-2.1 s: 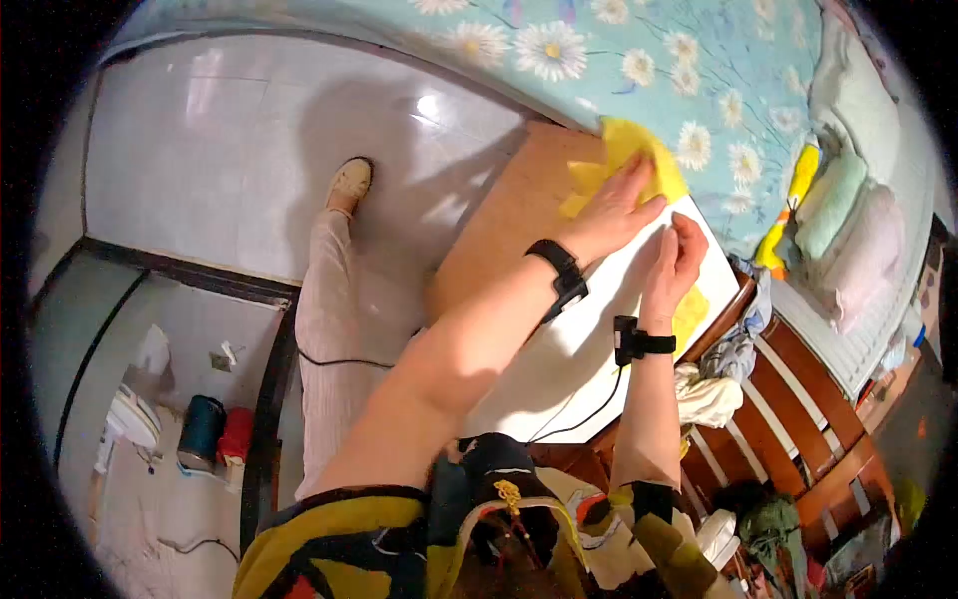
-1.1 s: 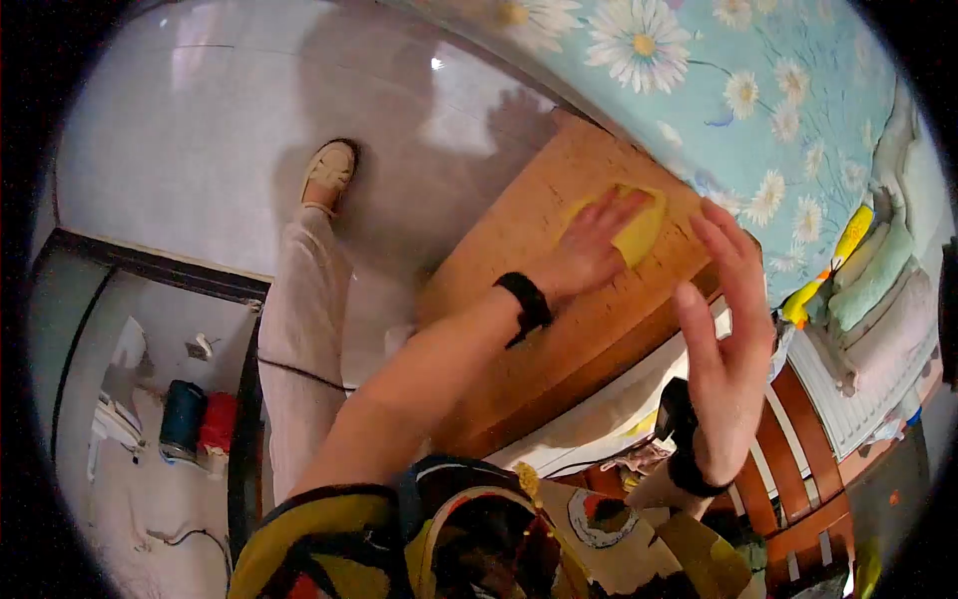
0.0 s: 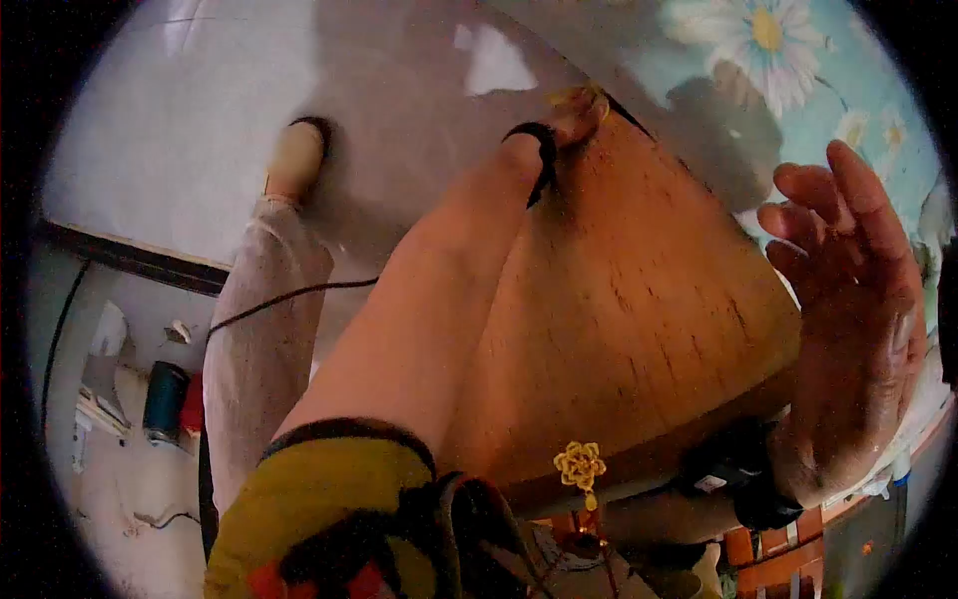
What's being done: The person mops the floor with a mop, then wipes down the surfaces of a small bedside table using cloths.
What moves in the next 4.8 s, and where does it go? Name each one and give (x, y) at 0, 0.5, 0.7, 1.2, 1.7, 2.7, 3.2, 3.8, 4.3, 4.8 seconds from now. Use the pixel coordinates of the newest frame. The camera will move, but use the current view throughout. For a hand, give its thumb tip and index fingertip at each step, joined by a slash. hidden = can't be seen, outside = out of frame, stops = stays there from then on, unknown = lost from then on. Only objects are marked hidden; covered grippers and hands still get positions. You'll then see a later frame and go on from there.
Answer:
yellow cleaning cloth: (581, 102) (639, 321) (629, 334) (459, 206) (481, 300) (437, 322) (431, 257) (411, 265) (433, 226) (657, 226)
left hand: (604, 103)/(596, 90) (608, 357)/(664, 348) (610, 386)/(647, 341) (479, 242)/(483, 214) (493, 366)/(494, 302) (466, 360)/(466, 316) (460, 254)/(455, 235) (426, 254)/(429, 249) (433, 233)/(432, 230) (688, 305)/(734, 280)
right hand: (932, 286)/(835, 150) (881, 228)/(811, 141) (774, 208)/(750, 159) (600, 386)/(596, 298) (533, 450)/(519, 370) (435, 170)/(444, 156) (478, 156)/(486, 146) (471, 127)/(482, 114) (529, 112)/(537, 93) (579, 123)/(579, 104)

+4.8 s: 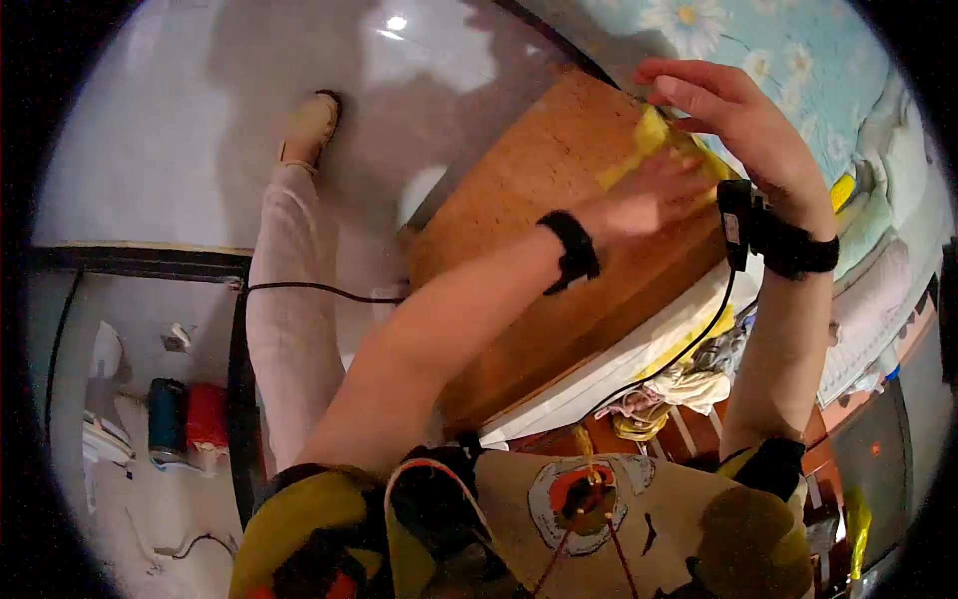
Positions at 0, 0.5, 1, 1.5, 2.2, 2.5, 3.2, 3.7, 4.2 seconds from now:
yellow cleaning cloth: (659, 150) (541, 338) (489, 346) (746, 283) (484, 426) (596, 439) (722, 428) (722, 409) (734, 311)
yellow cleaning cloth: (704, 332) (704, 332) (704, 332) (704, 332) (704, 332) (704, 332) (718, 337) (603, 280) (710, 191)
left hand: (685, 195)/(709, 175) (532, 365)/(538, 340) (469, 329)/(494, 316) (754, 269)/(770, 252) (482, 428)/(493, 413) (598, 438)/(607, 406) (726, 335)/(745, 321) (629, 395)/(640, 372) (726, 263)/(739, 207)
right hand: (662, 85)/(643, 79) (762, 197)/(722, 159) (715, 356)/(694, 309) (694, 388)/(681, 364) (677, 365)/(672, 348) (693, 388)/(675, 369) (751, 438)/(752, 429) (762, 418)/(760, 404) (781, 315)/(773, 297)

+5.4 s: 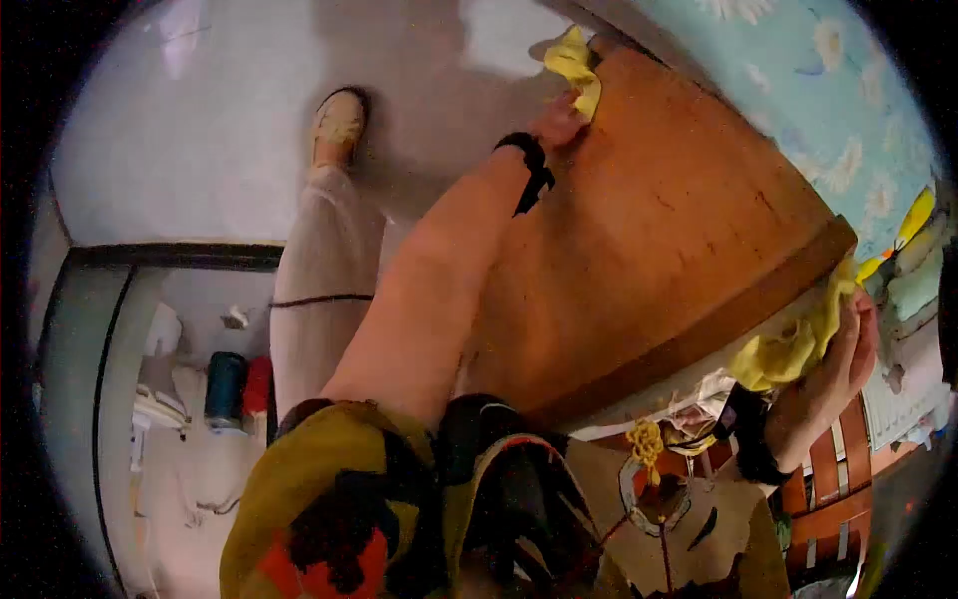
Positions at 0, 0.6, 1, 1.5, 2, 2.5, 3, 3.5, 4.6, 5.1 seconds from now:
yellow cleaning cloth: (793, 341) (796, 328) (784, 326) (771, 306) (771, 307) (797, 312) (819, 358) (803, 323) (782, 344) (874, 310)
yellow cleaning cloth: (573, 70) (455, 275) (482, 320) (579, 228) (149, 252) (259, 294) (816, 227) (809, 225) (708, 254) (804, 308)
wooden bedside table with white top: (659, 277) (659, 277) (659, 277) (659, 277) (659, 277) (659, 277) (659, 277) (643, 311) (624, 309) (612, 309)
left hand: (587, 113)/(578, 94) (472, 292)/(475, 292) (509, 353)/(508, 347) (255, 185)/(520, 101) (67, 333)/(77, 243) unknown
right hand: (858, 303)/(845, 285) (853, 289)/(843, 266) (849, 294)/(845, 269) (827, 264)/(833, 239) (826, 262)/(832, 248) (832, 281)/(838, 266) (853, 336)/(850, 320) (830, 318)/(832, 306) (820, 333)/(821, 318) (865, 372)/(872, 354)

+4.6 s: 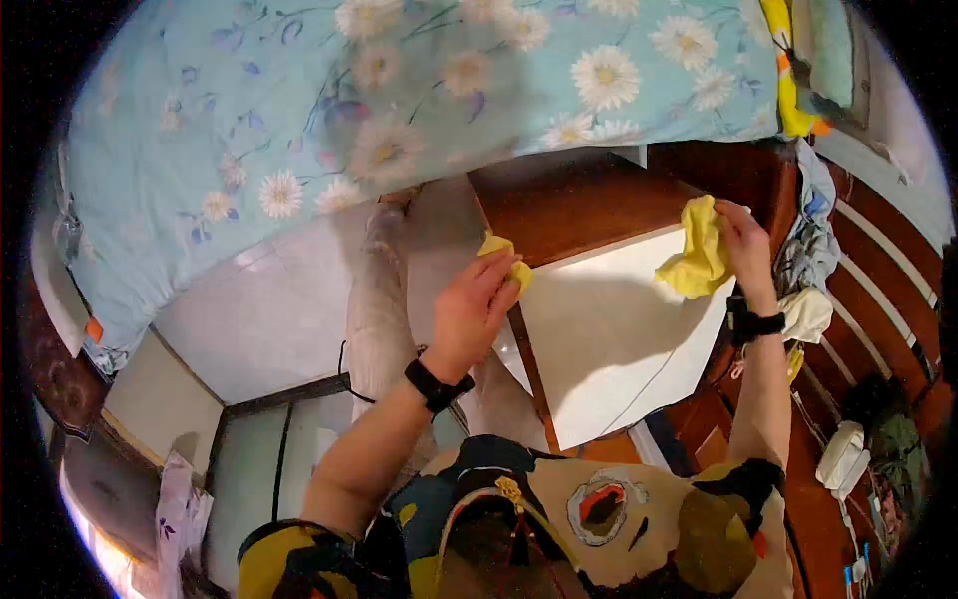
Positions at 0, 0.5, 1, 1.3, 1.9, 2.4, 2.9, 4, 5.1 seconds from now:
yellow cleaning cloth: (696, 252) (623, 183) (606, 231) (542, 203) (521, 181) (556, 183) hidden hidden (603, 172)
yellow cleaning cloth: (506, 259) (509, 253) (630, 324) (653, 253) (674, 177) (672, 168) (683, 171) (698, 170) (714, 178)
left hand: (507, 278)/(507, 251) (504, 277)/(507, 249) (578, 215)/(584, 196) (535, 184)/(542, 173) (521, 185)/(534, 181) (550, 216)/(574, 203) (545, 136)/(545, 135) (633, 128)/(633, 124) (590, 196)/(602, 182)
right hand: (731, 212)/(726, 198) (682, 229)/(670, 209) (643, 321)/(622, 287) (698, 260)/(679, 225) (705, 169)/(696, 155) (702, 162)/(695, 149) (706, 174)/(699, 158) (720, 158)/(714, 153) (743, 175)/(742, 168)

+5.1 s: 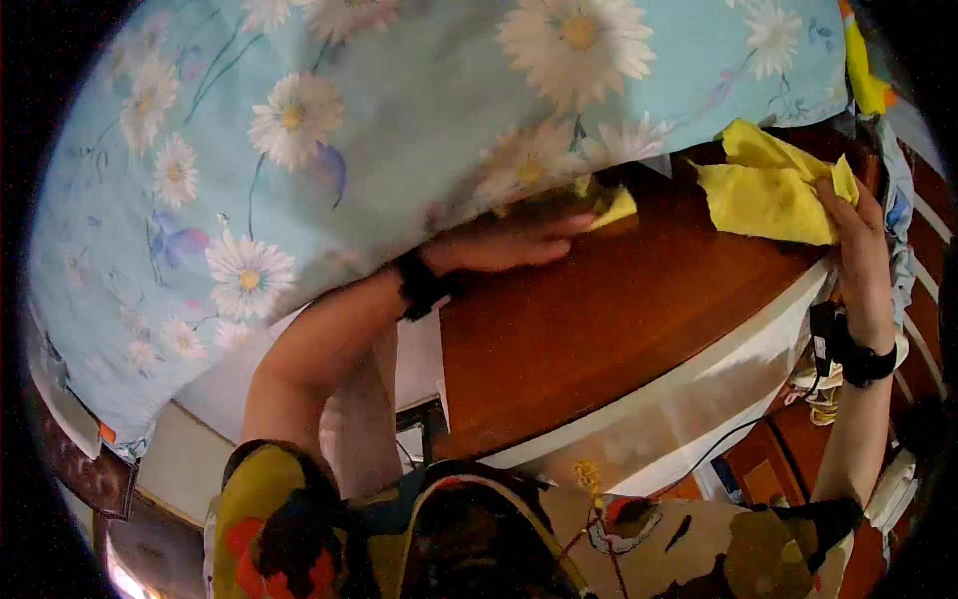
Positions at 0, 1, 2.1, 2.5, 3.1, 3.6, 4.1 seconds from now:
yellow cleaning cloth: (587, 202) (513, 350) hidden hidden hidden (480, 373) (756, 525)
yellow cleaning cloth: (772, 187) (828, 162) (768, 270) (740, 297) (730, 281) (725, 292) (792, 412)
left hand: (568, 251)/(590, 215) (466, 416)/(516, 376) unknown
right hand: (821, 183)/(813, 167) (883, 176)/(868, 159) (829, 281)/(820, 259) (806, 299)/(806, 272) (803, 282)/(795, 255) (791, 285)/(776, 258) (805, 415)/(843, 339)

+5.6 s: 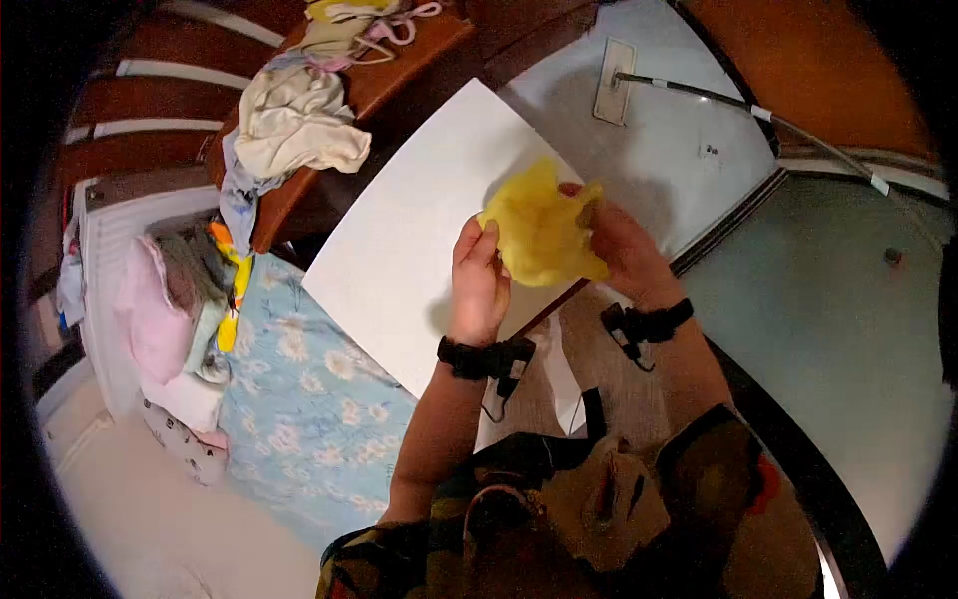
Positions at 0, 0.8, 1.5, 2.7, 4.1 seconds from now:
yellow cleaning cloth: (545, 229) (599, 205) (577, 190) (535, 141) (546, 174)
yellow cleaning cloth: hidden (592, 85) (567, 37) (565, 94) (580, 84)
left hand: (481, 220)/(494, 212) (592, 83)/(569, 74) (569, 31)/(564, 24) (566, 85)/(565, 82) (578, 73)/(575, 69)
right hand: (599, 210)/(570, 196) (613, 215)/(601, 213) (589, 212)/(581, 202) (536, 165)/(527, 144) (547, 186)/(536, 180)

